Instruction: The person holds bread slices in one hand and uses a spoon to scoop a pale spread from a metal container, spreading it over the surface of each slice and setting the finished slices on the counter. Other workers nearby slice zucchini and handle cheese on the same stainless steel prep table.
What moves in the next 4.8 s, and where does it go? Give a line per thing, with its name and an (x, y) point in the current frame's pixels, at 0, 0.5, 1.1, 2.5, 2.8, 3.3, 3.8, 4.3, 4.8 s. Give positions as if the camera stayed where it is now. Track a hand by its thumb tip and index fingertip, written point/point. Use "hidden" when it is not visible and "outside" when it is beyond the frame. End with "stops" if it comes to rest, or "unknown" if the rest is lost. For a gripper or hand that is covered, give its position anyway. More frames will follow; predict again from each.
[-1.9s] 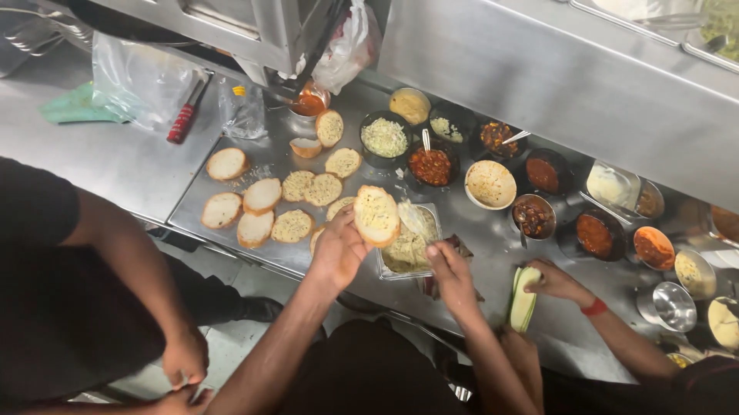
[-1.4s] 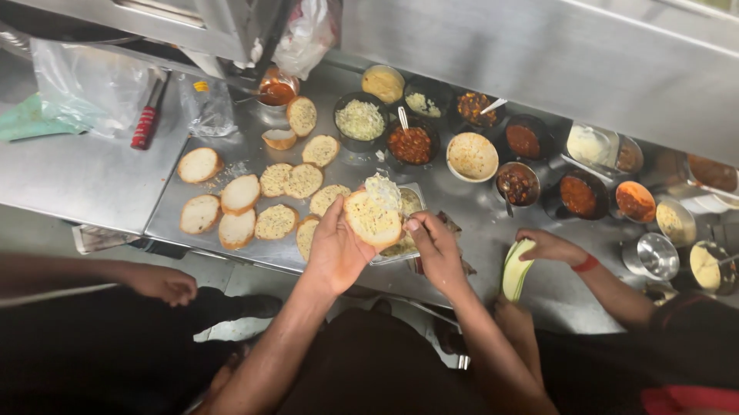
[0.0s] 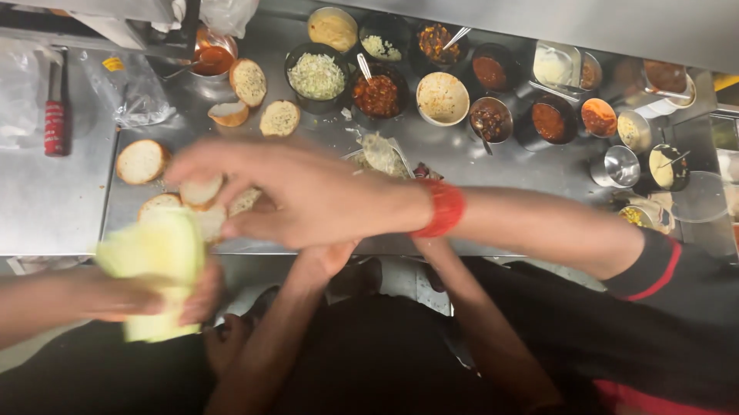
metal spoon: (385, 159) (367, 192) (337, 185) (318, 173) (322, 152) (335, 183) (360, 167) (360, 173) (371, 186)
oval bread slice: (335, 182) (336, 185) (331, 181) (329, 207) (326, 192) (311, 167) (316, 175) (319, 185) (227, 164)
left hand: (329, 188)/(350, 175) (307, 180)/(321, 159) (289, 162)/(316, 152) (286, 176)/(316, 170) (286, 164)/(325, 163) (267, 156)/(289, 139) (278, 157)/(301, 152) (287, 169)/(304, 165) (199, 157)/(206, 154)
right hand: (232, 234)/(187, 190) (393, 212)/(393, 218) (365, 199)/(364, 206) (352, 185)/(353, 191) (354, 174)/(356, 174) (359, 205)/(361, 217) (375, 190)/(375, 200) (380, 192)/(382, 200) (396, 198)/(396, 207)

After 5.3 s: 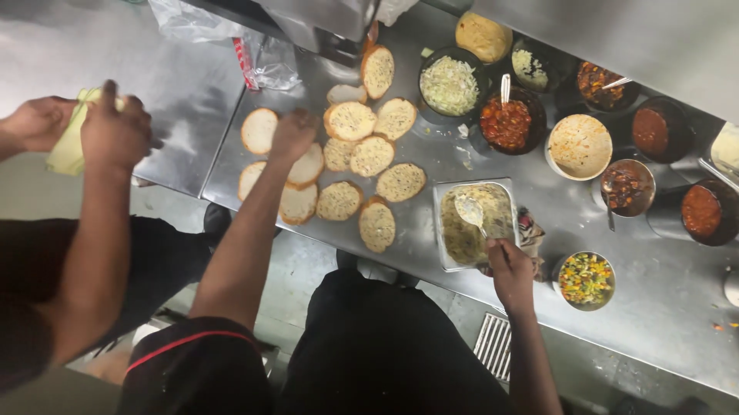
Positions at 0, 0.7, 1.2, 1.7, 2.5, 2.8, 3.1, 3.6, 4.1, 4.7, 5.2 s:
metal spoon: (473, 216) (474, 206) hidden hidden (482, 218) (484, 225) (474, 225) (482, 205) (475, 203) (495, 211) (490, 213)
oval bread slice: (350, 120) (318, 96) (305, 104) stops
oval bread slice: (306, 165) (306, 165) (302, 148) (325, 165) (448, 241) (478, 246) (481, 252) (462, 250) (468, 234) (483, 236) (482, 232)
left hand: (311, 114)/(308, 122) (302, 103)/(296, 100) (306, 161)/(288, 130) (313, 149)/(307, 143) (413, 217)/(424, 205) (441, 215)/(453, 204) (445, 211)/(460, 208) (438, 210)/(449, 219) (441, 201)/(450, 207) (446, 208)/(459, 204) (444, 211)/(453, 200)
right hand: (490, 243)/(484, 251) (487, 234)/(483, 243) (491, 222)/(496, 223) (476, 222)/(479, 218) (508, 235)/(495, 241) (518, 238)/(509, 224) (508, 234)/(499, 221) (514, 217)/(505, 206) (510, 213)/(504, 204) (523, 220)/(519, 213) (518, 223)/(514, 214)

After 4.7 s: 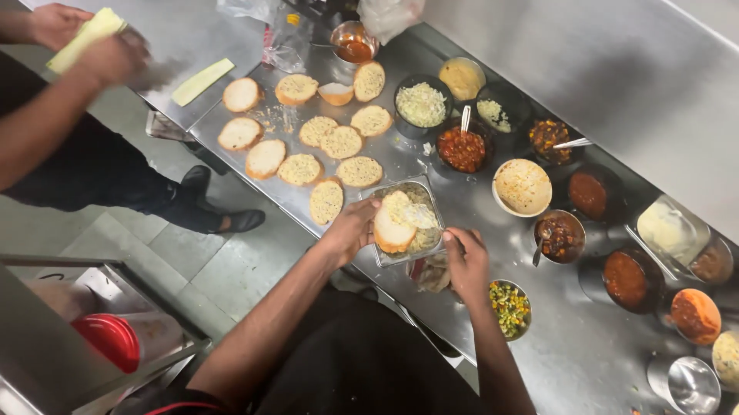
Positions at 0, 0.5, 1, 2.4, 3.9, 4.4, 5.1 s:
metal spoon: (424, 219) (419, 220) (430, 218) (413, 223) (396, 202) (411, 220) (412, 207)
oval bread slice: (395, 222) (392, 221) (387, 234) (373, 197) (387, 198) (379, 181) (379, 186)
left hand: (379, 201)/(394, 204) (376, 201)/(390, 200) (377, 207)/(389, 217) (354, 162)/(376, 171) (366, 158)/(397, 178) (359, 152)/(387, 149) (357, 157)/(384, 154)
right hand: (446, 234)/(446, 228) (441, 234)/(441, 228) (447, 236)/(447, 231) (421, 239)/(422, 237) (407, 233)/(412, 232) (416, 239)/(420, 240) (419, 228)/(423, 227)

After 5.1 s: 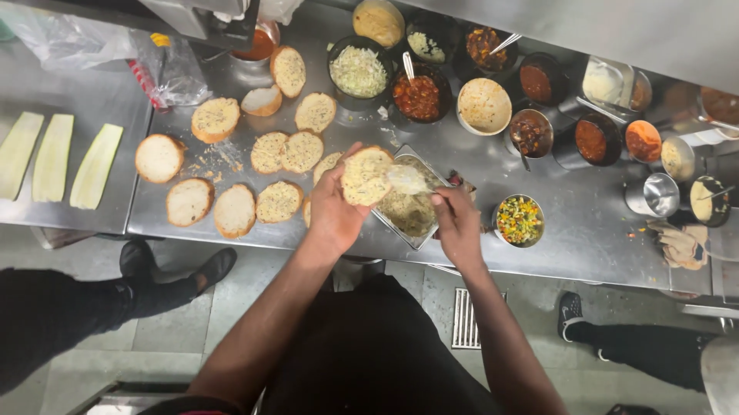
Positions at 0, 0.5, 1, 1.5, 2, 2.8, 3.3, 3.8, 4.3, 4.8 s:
metal spoon: (412, 181) (402, 167) (404, 165) (394, 178) (392, 217) (403, 190) (424, 191) (420, 208) (444, 200) (419, 171)
oval bread slice: (367, 176) (363, 193) (310, 192) (219, 154) stops
round bread slice: (158, 158) (158, 158) (158, 158) (115, 145) (128, 146) (416, 182) (465, 198) (469, 205) (450, 208) (382, 216)
left hand: (339, 164)/(359, 144) (337, 181)/(357, 167) (279, 184)/(293, 174) (142, 148)/(130, 141) (142, 155)/(124, 156) (355, 186)/(366, 186) (382, 183)/(389, 190) (384, 189)/(388, 191) (382, 189)/(386, 188) (346, 167)/(349, 162)
right hand: (432, 198)/(432, 194) (427, 179)/(426, 175) (431, 178)/(431, 175) (415, 194)/(419, 190) (400, 227)/(403, 229) (431, 208)/(417, 211) (446, 204)/(440, 196) (453, 210)/(446, 201) (469, 205)/(466, 197) (448, 184)/(442, 181)

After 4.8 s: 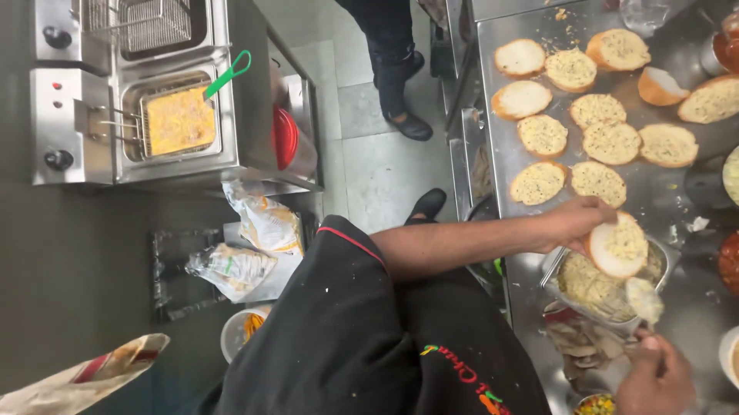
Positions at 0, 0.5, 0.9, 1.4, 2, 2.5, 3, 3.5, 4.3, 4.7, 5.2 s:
metal spoon: (644, 304) (665, 311) (680, 326) (662, 314) (651, 311) (664, 342) (687, 356) (683, 322) (671, 319) (680, 312) (717, 362)
round bread slice: (618, 244) (642, 256) (666, 285) (667, 296) (657, 281) (679, 306) (707, 312) (723, 327) (727, 287) (727, 313) (701, 311)
left hand: (617, 214)/(618, 219) (623, 227)/(643, 239) (648, 240)/(661, 252) (657, 257)/(667, 268) (653, 250)/(665, 264) (681, 269)/(690, 284) (691, 268)/(712, 279) (704, 282)/(727, 291) (697, 246)/(729, 252) (709, 254)/(738, 281) (690, 272)/(713, 284)
right hand: (645, 345)/(644, 337) (676, 347)/(679, 340) (688, 364)/(693, 359) (666, 349)/(668, 348) (643, 344)/(640, 342) (658, 373)/(658, 369) (684, 394)/(685, 385) (683, 362)/(687, 359) (667, 357)/(668, 354) (673, 354)/(674, 349) (715, 404)/(709, 396)

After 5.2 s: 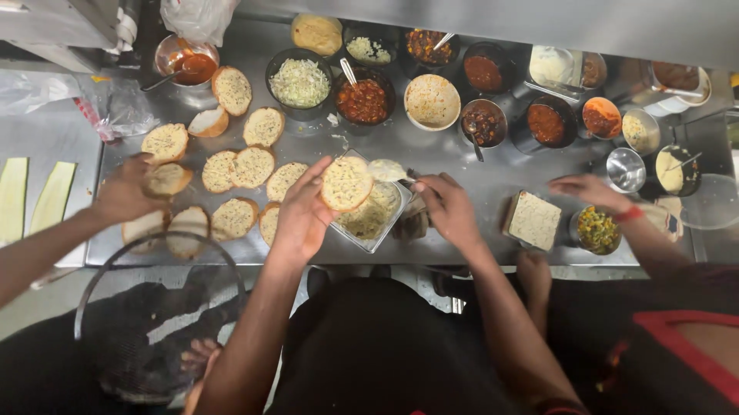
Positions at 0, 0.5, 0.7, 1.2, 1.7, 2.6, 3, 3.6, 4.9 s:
metal spoon: (391, 173) (378, 173) (399, 171) (376, 179) (366, 187) (367, 182) (379, 172) (358, 181) (339, 200)
round bread slice: (346, 183) (353, 180) (350, 180) (356, 172) (354, 178) (342, 185) (296, 185) (275, 151) (275, 151)
buttered bread slice: (253, 167) (253, 167) (253, 167) (253, 167) (253, 167) (253, 167) (253, 167) (143, 190) (151, 176)
left hand: (318, 178)/(333, 161) (324, 179)/(335, 158) (320, 181)/(328, 160) (329, 176)/(331, 152) (315, 179)/(338, 161) (315, 189)/(329, 171) (268, 187)/(273, 173) (180, 140)/(179, 144) (164, 203)/(149, 151)
right hand: (419, 186)/(416, 183) (404, 187)/(400, 185) (424, 188)/(420, 183) (404, 193)/(400, 190) (396, 198)/(392, 192) (397, 186)/(392, 183) (403, 182)/(403, 180) (384, 190)/(384, 187) (363, 207)/(368, 201)

